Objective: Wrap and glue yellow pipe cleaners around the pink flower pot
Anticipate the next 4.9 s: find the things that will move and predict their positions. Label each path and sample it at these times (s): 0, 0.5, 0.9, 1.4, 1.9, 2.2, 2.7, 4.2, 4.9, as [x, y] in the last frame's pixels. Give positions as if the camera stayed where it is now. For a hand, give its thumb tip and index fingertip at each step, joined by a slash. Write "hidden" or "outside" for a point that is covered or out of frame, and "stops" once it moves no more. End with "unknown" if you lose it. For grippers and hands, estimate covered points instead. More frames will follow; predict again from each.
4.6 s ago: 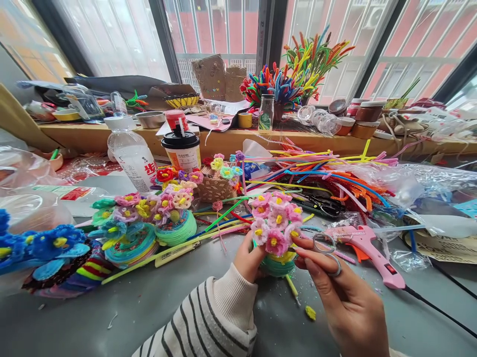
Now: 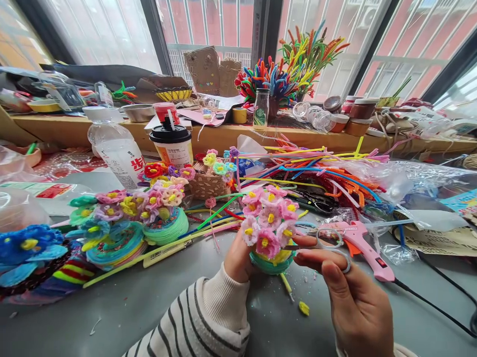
pink pipe-cleaner flowers in a green and yellow pot: [271, 229] [270, 229] [269, 229] [258, 221] [250, 232] [243, 230] [262, 236] [275, 237] [282, 242]
small silver scissors: [319, 247] [319, 250] [315, 248] [337, 235] [323, 279] [323, 275] stops
right hand: [324, 267]/[302, 257] [323, 268]/[302, 259] [317, 265]/[298, 256] [357, 246]/[329, 234] [324, 311]/[317, 301] [334, 295]/[330, 284] [269, 296]/[282, 246] [290, 288]/[282, 243] [287, 298]/[289, 237]

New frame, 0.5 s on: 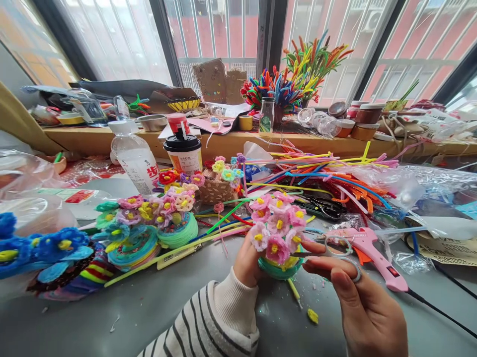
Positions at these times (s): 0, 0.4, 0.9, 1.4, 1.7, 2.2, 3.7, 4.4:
pink pipe-cleaner flowers in a green and yellow pot: [277, 233] [276, 233] [265, 225] [257, 236] [251, 234] [270, 240] [282, 241] [289, 246]
small silver scissors: [326, 254] [322, 252] [344, 240] [331, 284] [331, 280] stops
right hand: [331, 273]/[310, 263] [324, 269]/[306, 260] [365, 252]/[336, 239] [333, 317]/[325, 307] [343, 301]/[339, 290] [278, 299]/[289, 250] [298, 292]/[290, 247] [295, 301]/[296, 242]

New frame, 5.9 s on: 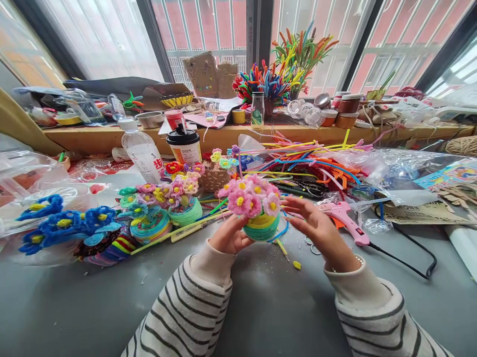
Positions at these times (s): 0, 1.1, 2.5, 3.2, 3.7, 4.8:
pink pipe-cleaner flowers in a green and yellow pot: [256, 206] [247, 191] [259, 198] stops
small silver scissors: [307, 238] [315, 242] [285, 208] [281, 208] stops
left hand: [249, 216]/[254, 206] [245, 198]/[245, 195] [258, 209]/[246, 202] stops
right hand: [290, 222]/[287, 201] [330, 240]/[332, 247] [277, 212]/[278, 213] stops

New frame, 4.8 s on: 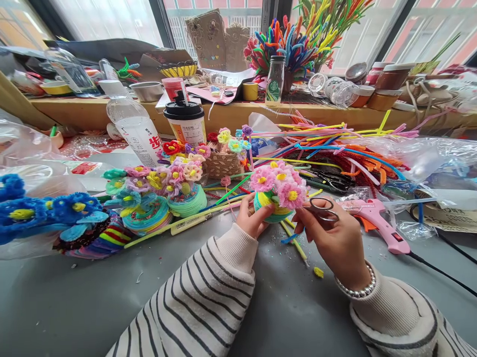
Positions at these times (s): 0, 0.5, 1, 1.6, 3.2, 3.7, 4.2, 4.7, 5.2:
pink pipe-cleaner flowers in a green and yellow pot: [277, 190] [275, 193] [273, 194] [266, 190] [271, 194] [277, 198] [279, 198] stops
small silver scissors: [310, 207] [308, 210] [307, 208] [325, 261] stops
left hand: [276, 205]/[259, 194] [273, 202]/[260, 195] [271, 199]/[260, 191] [262, 196]/[258, 193] [267, 195]/[270, 193] [273, 200]/[275, 194] [277, 199]/[275, 196] [273, 198]/[274, 195] [281, 208]/[282, 198]
right hand: [300, 214]/[301, 214] [296, 215]/[298, 215] [296, 214]/[298, 217] [354, 255]/[333, 242] [292, 226]/[284, 190] [303, 203]/[284, 194] [302, 205]/[285, 199] [301, 204]/[285, 201] [298, 201]/[284, 200]

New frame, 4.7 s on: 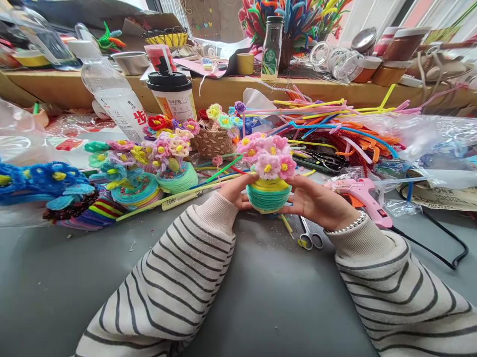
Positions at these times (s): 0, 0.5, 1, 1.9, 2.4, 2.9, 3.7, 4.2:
left hand: [260, 175]/[263, 173] [268, 184]/[270, 176] [267, 185]/[272, 171] [269, 188]/[265, 176] [271, 190]/[263, 178] [261, 182]/[264, 178] [264, 181]/[265, 178] [264, 177]/[265, 180]
right hand: [286, 179]/[272, 177] [283, 177]/[271, 177] [275, 182]/[265, 179] [278, 178]/[267, 177] [279, 179]/[266, 179] [282, 179]/[267, 179] [279, 180]/[264, 180] [278, 180]/[264, 179]

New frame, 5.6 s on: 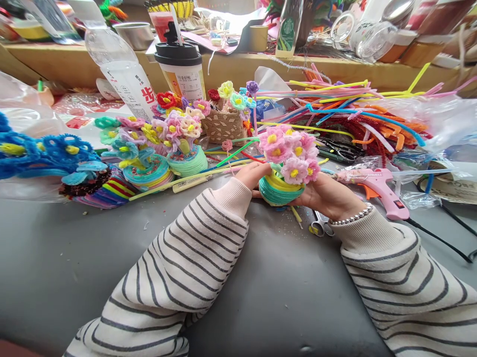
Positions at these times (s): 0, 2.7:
pink pipe-cleaner flowers in a green and yellow pot: [286, 165] [283, 156]
left hand: [277, 164]/[277, 166] [271, 159]/[270, 158]
right hand: [290, 167]/[275, 166] [299, 162]/[285, 158]

